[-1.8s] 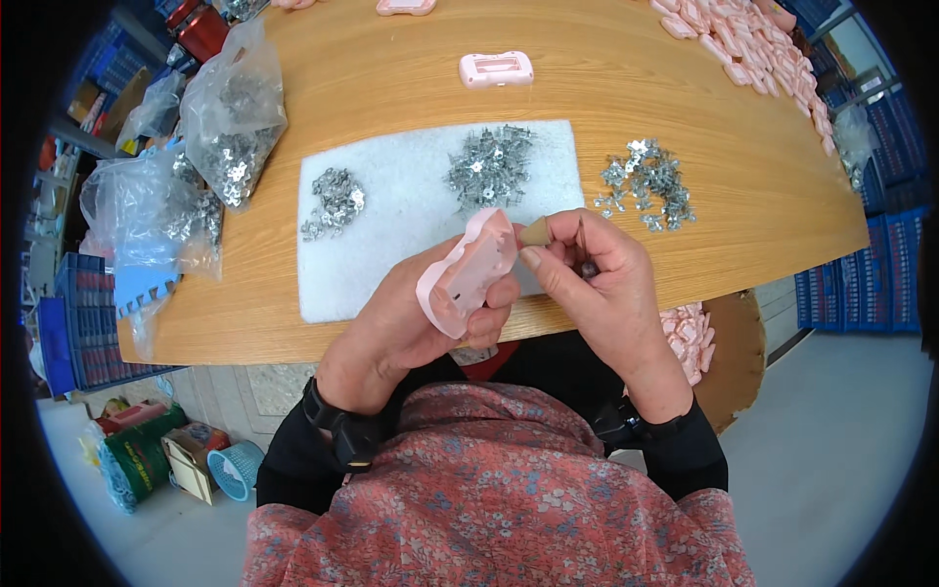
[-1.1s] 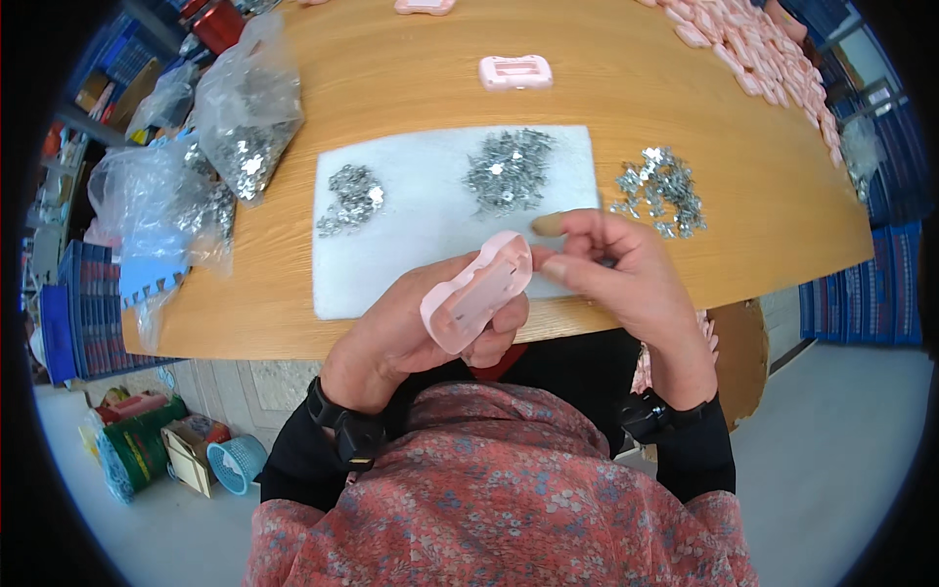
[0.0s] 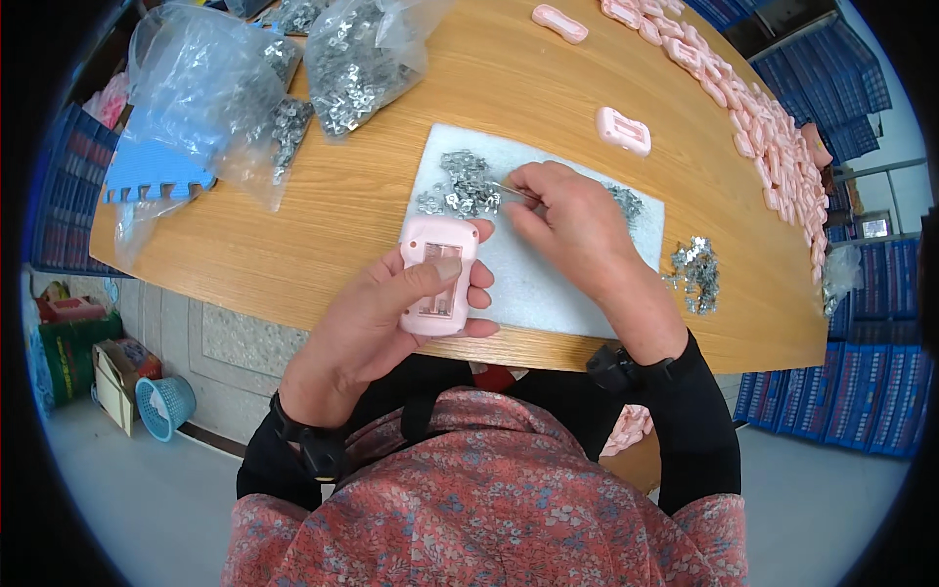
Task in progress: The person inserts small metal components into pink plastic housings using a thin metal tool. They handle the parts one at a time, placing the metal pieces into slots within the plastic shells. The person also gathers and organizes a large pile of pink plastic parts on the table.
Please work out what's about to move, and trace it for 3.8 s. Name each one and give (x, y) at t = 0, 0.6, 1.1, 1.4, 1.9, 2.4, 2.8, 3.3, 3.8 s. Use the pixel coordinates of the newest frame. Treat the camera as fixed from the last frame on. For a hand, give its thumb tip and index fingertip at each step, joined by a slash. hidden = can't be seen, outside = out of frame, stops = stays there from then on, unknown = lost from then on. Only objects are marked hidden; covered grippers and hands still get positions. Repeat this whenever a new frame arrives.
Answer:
pink plastic housing: (437, 276) (465, 254) (489, 256) (507, 285) (522, 292) (548, 319) (561, 327) (533, 315) (546, 328)
thin metal tool: (514, 192) (561, 250) (597, 235) (579, 248) (599, 264) (620, 270) (628, 283) (625, 283) (637, 297)
left hand: (450, 260)/(480, 229) (504, 247)/(495, 203) (521, 232)/(523, 208) (477, 210)/(545, 239) (501, 216)/(551, 238) (549, 303)/(561, 260) (558, 306)/(576, 274) (547, 269)/(585, 293) (569, 291)/(603, 305)
right hand: (517, 206)/(518, 198) (548, 260)/(552, 246) (559, 262)/(559, 258) (551, 260)/(556, 248) (568, 259)/(569, 235) (574, 285)/(576, 269) (582, 291)/(586, 271) (578, 299)/(573, 273) (596, 314)/(591, 300)

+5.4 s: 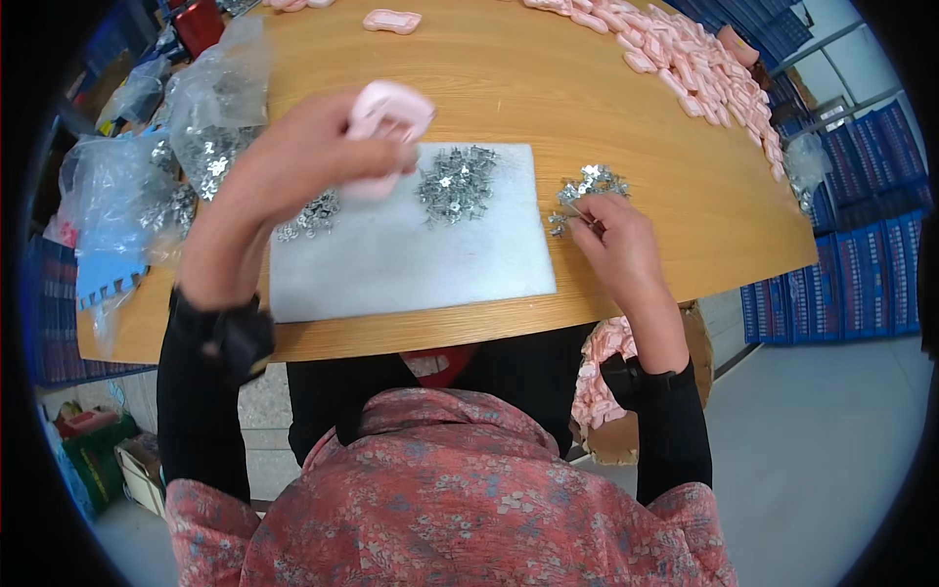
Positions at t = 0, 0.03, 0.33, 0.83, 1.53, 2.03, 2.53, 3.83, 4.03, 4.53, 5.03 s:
pink plastic housing: (384, 136) (369, 153) (364, 244) (461, 253) (450, 264) (466, 266) (466, 290) (475, 290) (482, 303) (490, 304) (450, 274)
thin metal tool: (581, 217) (579, 217) (564, 210) (543, 274) (561, 260) (556, 258) (565, 280) (538, 277) (557, 257) (576, 255) (532, 309)
small metal battery contact: hidden hidden hidden (510, 273) (507, 236) (511, 283) (515, 265) (489, 267) (495, 280) hidden hidden
left hand: (411, 152)/(409, 127) (395, 173)/(392, 147) (399, 246)/(407, 209) (503, 264)/(499, 222) (422, 202)/(485, 218) (424, 204)/(479, 191) (460, 238)/(501, 243) (465, 241)/(503, 245) (472, 263)/(494, 247) (474, 275)/(493, 250) (454, 246)/(494, 249)
right hand: (575, 225)/(577, 214) (573, 222)/(575, 210) (568, 218)/(573, 209) (528, 269)/(530, 255) (521, 247)/(522, 248) (514, 283)/(507, 284) (530, 274)/(532, 267) (499, 270)/(503, 259) (511, 272)/(510, 264) (523, 266)/(518, 264) (497, 296)/(488, 275)

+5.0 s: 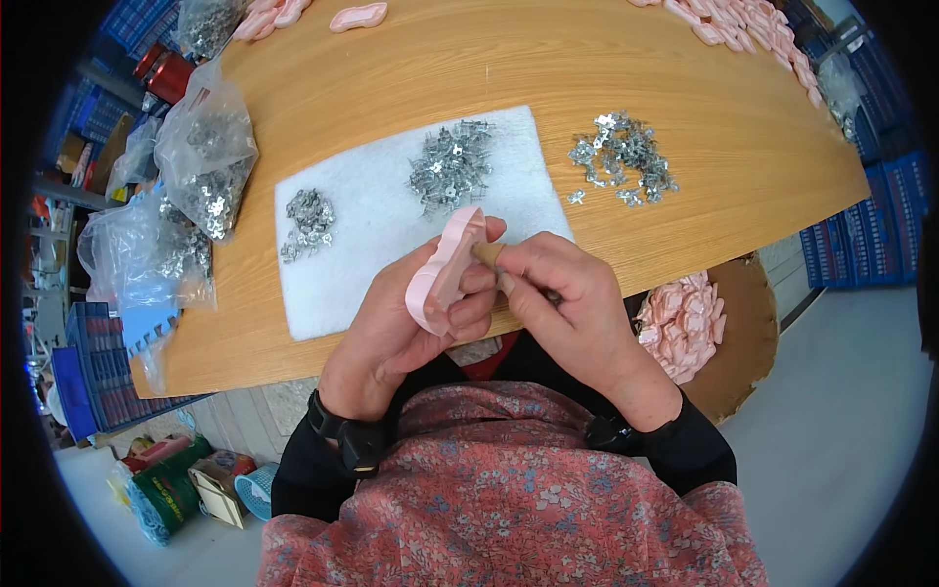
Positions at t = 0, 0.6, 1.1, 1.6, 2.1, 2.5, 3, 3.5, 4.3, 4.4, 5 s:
pink plastic housing: (446, 270) (530, 273) (472, 324) (359, 350) (312, 281) (359, 270) (391, 290) (407, 286) (430, 298) (433, 307) (382, 295)
thin metal tool: (549, 295) (621, 300) (597, 235) (350, 222) (347, 210) (428, 238) (441, 234) (460, 236) (486, 213) (485, 222) (498, 269)
small metal battery contact: hidden hidden hidden hidden (330, 256) (401, 276) (401, 257) (414, 255) hidden hidden hidden
left hand: (452, 237)/(500, 231) (474, 254)/(494, 214) (474, 303)/(521, 293) (332, 334)/(407, 302) (318, 270)/(320, 222) (379, 283)/(370, 223) (346, 243)/(413, 228) (358, 242)/(424, 229) (388, 250)/(431, 228) (412, 274)/(429, 231) (377, 253)/(420, 246)
right hand: (508, 285)/(494, 263) (567, 305)/(568, 289) (557, 232)/(562, 220) (346, 239)/(351, 223) (332, 252)/(341, 252) (414, 280)/(422, 273) (420, 262)/(420, 241) (431, 248)/(438, 233) (443, 253)/(440, 244) (444, 262)/(443, 252) (453, 271)/(447, 253)

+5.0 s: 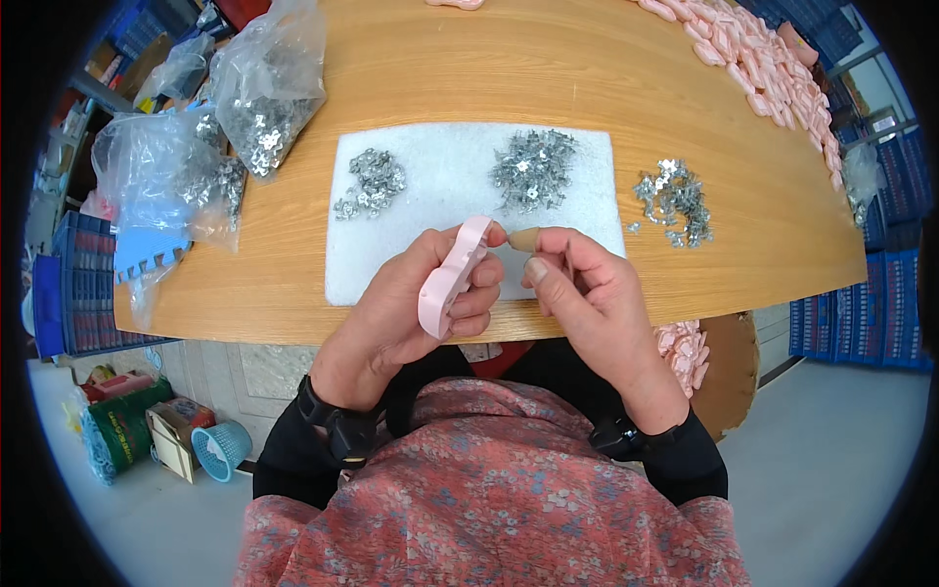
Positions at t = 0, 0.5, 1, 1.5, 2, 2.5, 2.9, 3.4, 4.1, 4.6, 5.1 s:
pink plastic housing: (453, 276) (457, 273) (470, 298) (518, 260) (321, 268) (300, 274) (336, 258) (311, 269) (319, 265) (321, 265) (384, 260)
thin metal tool: (572, 276) (550, 283) (569, 248) (584, 293) (485, 214) (414, 198) (455, 202) (488, 222) (402, 202) (507, 182) (578, 212)
small metal battery contact: hidden hidden hidden hidden hidden hidden (417, 226) (473, 235) stops
left hand: (460, 233)/(503, 237) (458, 233)/(509, 236) (481, 264)/(522, 279) (498, 238)/(508, 201) (315, 262)/(358, 211) (300, 262)/(334, 220) (358, 245)/(376, 211) (323, 247)/(346, 218) (258, 232)/(345, 206) (264, 228)/(349, 209) (329, 207)/(428, 210)
right hand: (531, 268)/(524, 250) (517, 280)/(522, 248) (519, 273)/(521, 260) (524, 287)/(545, 242) (457, 228)/(462, 212) (405, 212)/(408, 197) (430, 235)/(433, 218) (484, 233)/(476, 221) (393, 216)/(403, 207) (486, 201)/(495, 192) (557, 215)/(567, 204)

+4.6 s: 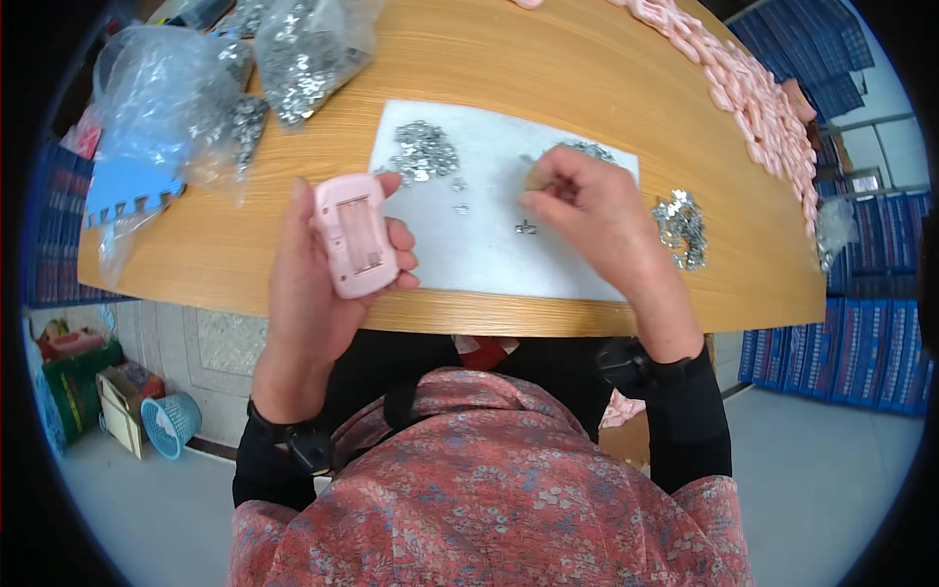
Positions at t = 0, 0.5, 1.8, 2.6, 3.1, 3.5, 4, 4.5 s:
pink plastic housing: (355, 235) (437, 241) (555, 208) (553, 239) (560, 269) (563, 274) (579, 302) (555, 277)
thin metal tool: (559, 186) (604, 226) (621, 250) (636, 240) (577, 251) (618, 246) stops
small metal battery contact: (525, 227) (525, 227) (586, 246) (603, 240) (580, 245) (574, 250) hidden hidden
left hand: (296, 181)/(395, 180) (389, 172)/(487, 198) (597, 236)/(590, 202) (552, 180)/(595, 210) (557, 198)/(599, 255) (554, 204)/(601, 258) (580, 270)/(599, 236) (590, 252)/(604, 256)
right hand: (534, 200)/(545, 194) (590, 225)/(600, 217) (609, 254)/(610, 250) (617, 249)/(621, 248) (601, 252)/(615, 242) (613, 243)/(615, 233) (605, 265)/(598, 258) (592, 274)/(597, 240)

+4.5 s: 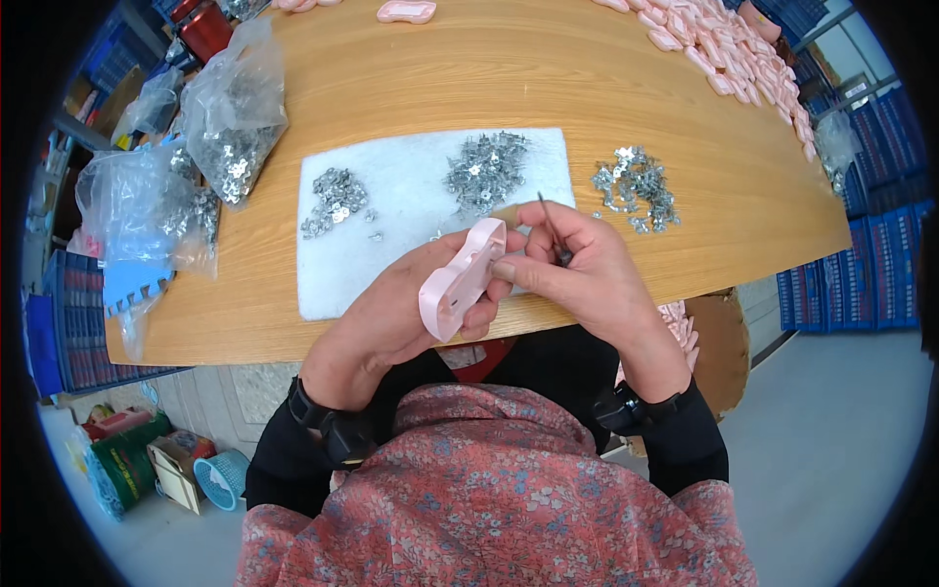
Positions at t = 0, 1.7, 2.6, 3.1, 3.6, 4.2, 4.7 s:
thin metal tool: (553, 227) (722, 399) (585, 199) (588, 222) stops
round cardboard bin of pink housings: (693, 354) (693, 354) (693, 354) (693, 354) (693, 354) (685, 367) (671, 374)
left hand: (480, 246)/(516, 243) (465, 278)/(480, 264) (471, 280)/(478, 277) (465, 312)/(460, 307) (471, 326)/(436, 299) (484, 324)/(458, 299) (482, 333)/(483, 330)
right hand: (502, 266)/(507, 229) (721, 397)/(712, 395) (612, 230)/(631, 221) (628, 321)/(634, 314) (665, 338)/(671, 337) (589, 415)/(597, 408) (581, 418)/(580, 413)

